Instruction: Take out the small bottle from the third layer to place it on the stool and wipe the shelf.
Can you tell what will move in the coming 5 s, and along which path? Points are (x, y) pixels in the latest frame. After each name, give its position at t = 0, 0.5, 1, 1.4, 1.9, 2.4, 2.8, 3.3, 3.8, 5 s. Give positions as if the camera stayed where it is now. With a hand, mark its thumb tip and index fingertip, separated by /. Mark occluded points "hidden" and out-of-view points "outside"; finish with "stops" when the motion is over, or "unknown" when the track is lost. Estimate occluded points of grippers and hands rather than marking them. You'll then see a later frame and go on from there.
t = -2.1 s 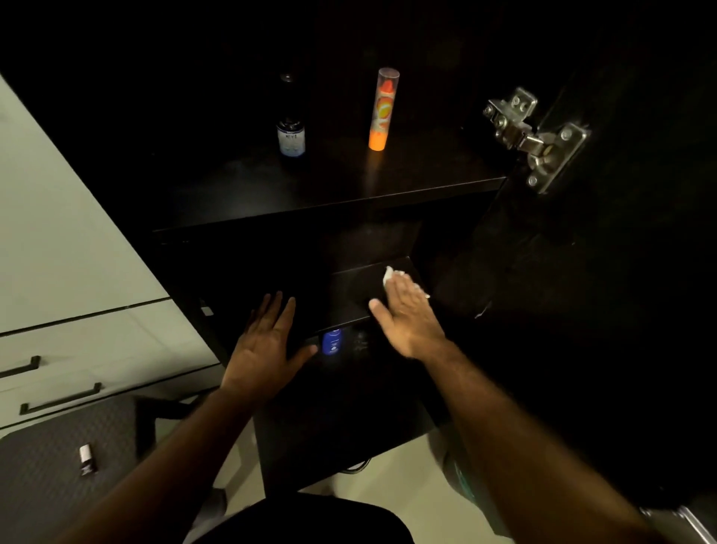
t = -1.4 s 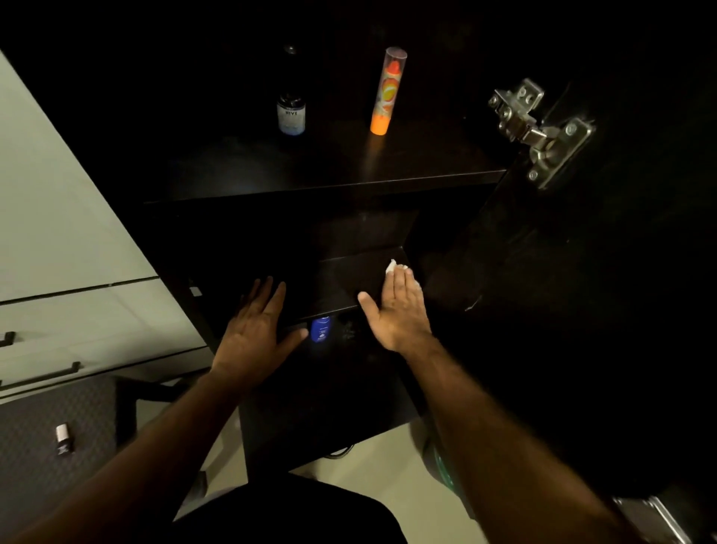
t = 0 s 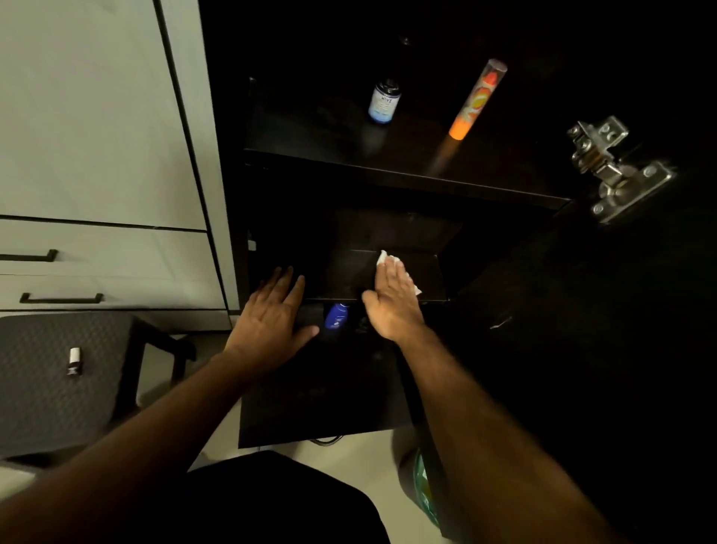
white tissue: (389, 261) (392, 254) (387, 261) (337, 252) (362, 253) (371, 263) (362, 275) (323, 280) (304, 273) (304, 276)
left hand: (320, 322)/(300, 267) (310, 336)/(300, 278) (277, 357)/(281, 296) (247, 351)/(248, 297) (249, 352)/(240, 300) (256, 357)/(234, 292) (249, 354)/(232, 292) (238, 351)/(225, 288) (239, 347)/(228, 283) (231, 321)/(231, 263)
right hand: (367, 291)/(386, 258) (370, 277)/(393, 252) (378, 286)/(390, 258) (307, 274)/(335, 247) (330, 275)/(360, 250) (348, 300)/(372, 263) (356, 315)/(364, 275) (322, 330)/(324, 277) (317, 338)/(308, 270) (258, 321)/(253, 251)

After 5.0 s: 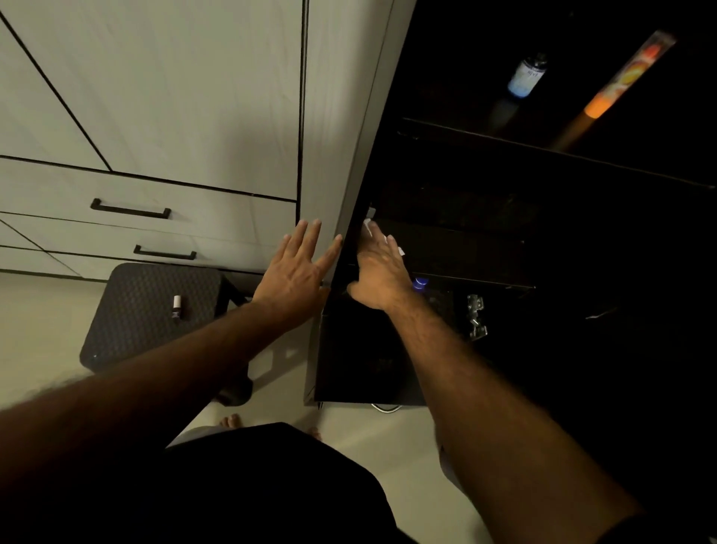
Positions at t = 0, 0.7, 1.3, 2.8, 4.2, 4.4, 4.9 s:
white tissue: (398, 249) (397, 255) (400, 264) (406, 266) (351, 275) (369, 275) (465, 287)
left hand: (331, 284)/(338, 230) (329, 286)/(335, 231) (329, 290)/(334, 236) (328, 297)/(331, 242) (326, 313)/(330, 255) (340, 301)/(333, 242) (391, 321)/(367, 264)
right hand: (351, 286)/(352, 221) (351, 292)/(359, 221) (366, 306)/(364, 240) (367, 302)/(367, 241) (358, 272)/(360, 270) (377, 274)/(379, 275) (467, 285)/(473, 286)

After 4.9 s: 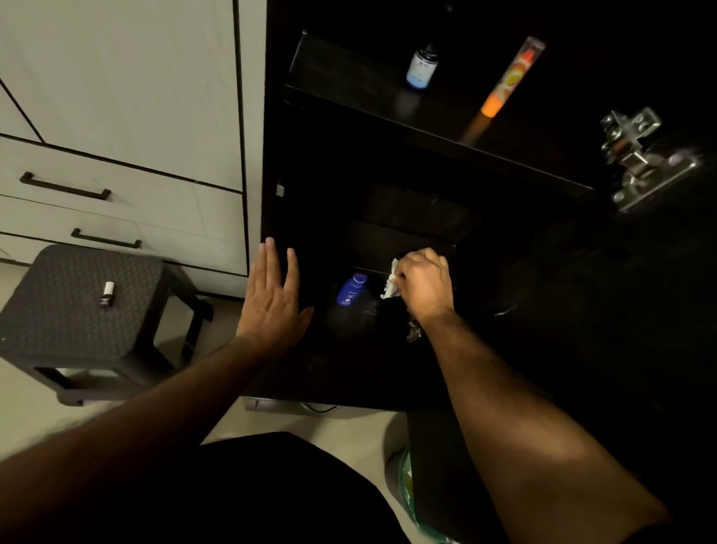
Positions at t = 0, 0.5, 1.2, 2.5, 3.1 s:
white tissue: (391, 282) (440, 306) (439, 243) (449, 234) hidden
left hand: (311, 310)/(288, 248) (360, 308)/(343, 252) (355, 283)/(352, 222) (355, 256)/(371, 200) (349, 261)/(374, 204)
right hand: (393, 280)/(398, 281) (448, 275)/(445, 272) (441, 262)/(442, 257) (446, 240)/(449, 236) (492, 206)/(491, 193)

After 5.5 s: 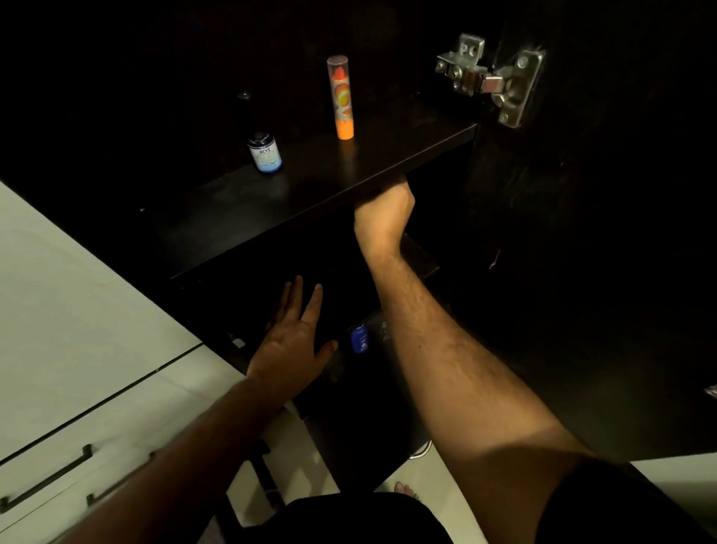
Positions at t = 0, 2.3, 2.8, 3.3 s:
white tissue: hidden (303, 238) (314, 261) hidden
left hand: (337, 337)/(314, 278) (337, 395)/(305, 337) (335, 397)/(303, 337) (313, 433)/(296, 364)
right hand: (367, 196)/(369, 184) (322, 234)/(319, 227) (327, 256)/(321, 261) (306, 239)/(302, 235)

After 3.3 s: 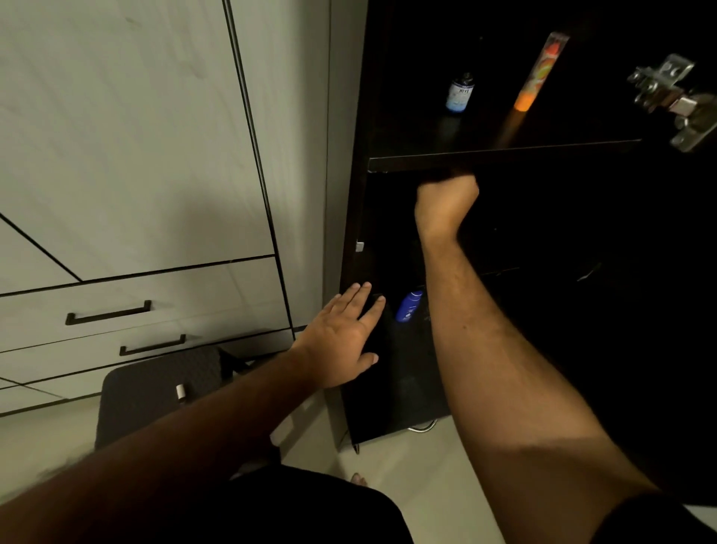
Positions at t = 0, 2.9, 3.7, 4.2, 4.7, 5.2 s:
white tissue: hidden (362, 215) hidden hidden (356, 286) (351, 281)
left hand: (379, 351)/(384, 289) (346, 337)/(340, 275) (346, 332)/(333, 271) (358, 331)/(329, 276) (371, 349)/(333, 295) (364, 333)/(321, 284)
right hand: (432, 190)/(429, 185) (372, 211)/(370, 210) (370, 203)/(354, 210) (356, 243)/(353, 247) (359, 287)/(354, 279) (355, 283)/(349, 263)

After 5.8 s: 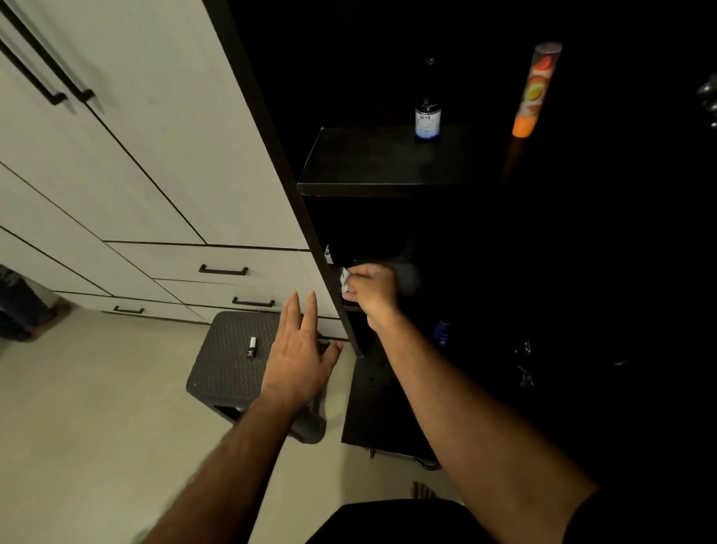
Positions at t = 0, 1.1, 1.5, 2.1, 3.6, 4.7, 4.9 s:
white tissue: (346, 282) (332, 217) (337, 230) (343, 248) (460, 320) (514, 277) (493, 275)
left hand: (343, 338)/(308, 287) (341, 317)/(308, 263) (341, 314)/(307, 260) (348, 321)/(312, 269) (416, 361)/(404, 299) (419, 317)/(412, 261) (425, 317)/(420, 259)
right hand: (351, 282)/(349, 274) (339, 215)/(336, 214) (360, 189)/(344, 196) (355, 248)/(355, 243) (465, 320)/(469, 317) (521, 284)/(529, 280) (530, 288)/(535, 275)

